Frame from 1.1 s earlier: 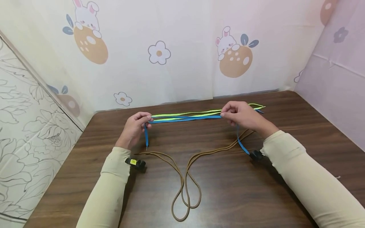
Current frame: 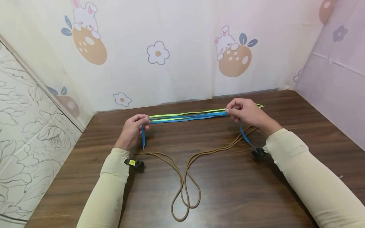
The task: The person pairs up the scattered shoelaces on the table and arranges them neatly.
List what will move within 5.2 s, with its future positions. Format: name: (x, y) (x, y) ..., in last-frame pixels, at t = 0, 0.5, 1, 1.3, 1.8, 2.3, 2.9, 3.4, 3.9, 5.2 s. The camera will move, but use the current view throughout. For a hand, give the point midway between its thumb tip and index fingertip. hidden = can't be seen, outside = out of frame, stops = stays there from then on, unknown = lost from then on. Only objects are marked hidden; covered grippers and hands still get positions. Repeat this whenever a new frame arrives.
left hand: (153, 117) (152, 118) (150, 118) (150, 119) (145, 117) (135, 117) (131, 121) (129, 123) (130, 125) (132, 125)
right hand: (233, 111) (234, 111) (237, 109) (243, 105) (249, 103) (250, 103) (251, 103) (251, 103) (254, 103) (264, 106)

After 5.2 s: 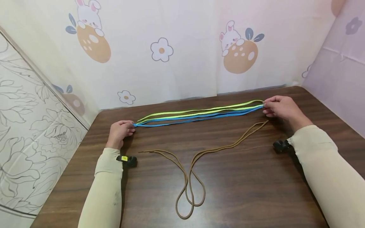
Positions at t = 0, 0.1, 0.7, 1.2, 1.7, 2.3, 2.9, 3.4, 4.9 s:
brown round shoelace: (201, 182) (201, 182) (201, 182) (201, 182) (201, 182) (201, 182) (201, 182) (201, 182) (185, 160)
brown round shoelace: (192, 190) (192, 190) (192, 190) (192, 190) (192, 190) (192, 190) (192, 190) (192, 190) (174, 163)
left hand: (136, 123) (136, 122) (131, 119) (133, 117) (138, 117) (153, 118) (169, 139) (170, 151) (157, 117)
right hand: (270, 103) (271, 103) (275, 100) (274, 97) (267, 98) (250, 102) (239, 111) (239, 112) (238, 117)

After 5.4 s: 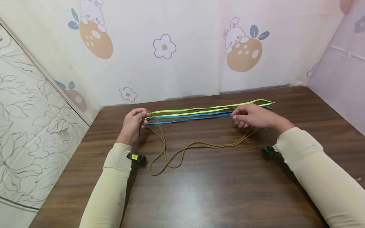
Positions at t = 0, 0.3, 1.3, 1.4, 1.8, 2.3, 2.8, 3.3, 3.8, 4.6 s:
brown round shoelace: (184, 153) (183, 150) (183, 149) (183, 149) (184, 149) (185, 147) (188, 144) (190, 139) (192, 132) (197, 119)
left hand: (151, 111) (146, 110) (142, 111) (142, 111) (139, 111) (136, 112) (133, 112) (128, 112) (124, 113) (119, 115)
right hand: (239, 117) (240, 118) (255, 124) (256, 124) (259, 125) (264, 125) (264, 119) (272, 115) (281, 110) (285, 111)

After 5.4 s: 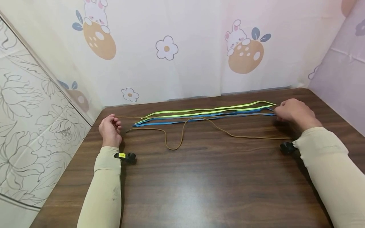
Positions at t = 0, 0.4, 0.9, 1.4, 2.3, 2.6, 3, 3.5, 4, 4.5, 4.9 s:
left hand: (117, 115) (117, 116) (121, 116) (124, 118) (121, 120) (122, 122) (120, 123) (122, 124) stops
right hand: (291, 115) (292, 113) (295, 113) (295, 113) (294, 112) (294, 112) (294, 112) (297, 112) (302, 113) stops

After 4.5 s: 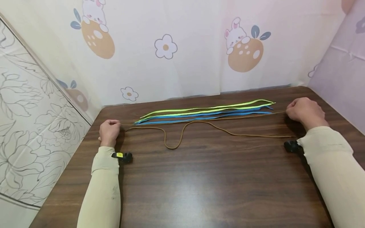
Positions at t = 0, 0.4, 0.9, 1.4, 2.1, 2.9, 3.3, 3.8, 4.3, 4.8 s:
left hand: (122, 124) (122, 124) (123, 122) (125, 119) (135, 116) (153, 126) (157, 131) (156, 133) (156, 129) (152, 125)
right hand: (301, 110) (300, 110) (299, 108) (297, 106) (285, 104) (264, 107) (251, 114) (239, 130) (243, 135) (246, 126)

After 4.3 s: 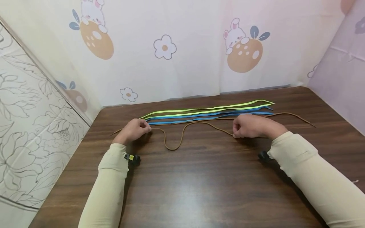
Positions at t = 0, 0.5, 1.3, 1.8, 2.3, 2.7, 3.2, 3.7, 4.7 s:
brown round shoelace: (197, 122) (197, 122) (194, 122) (194, 123) (195, 118) (196, 115) (197, 115) (199, 114) (203, 121)
left hand: (155, 130) (151, 125) (137, 117) (131, 116) (129, 118) (129, 119) (128, 120) (128, 120) (130, 126)
right hand: (242, 136) (245, 127) (246, 116) (253, 112) (261, 112) (265, 109) (269, 105) (282, 102) (299, 109)

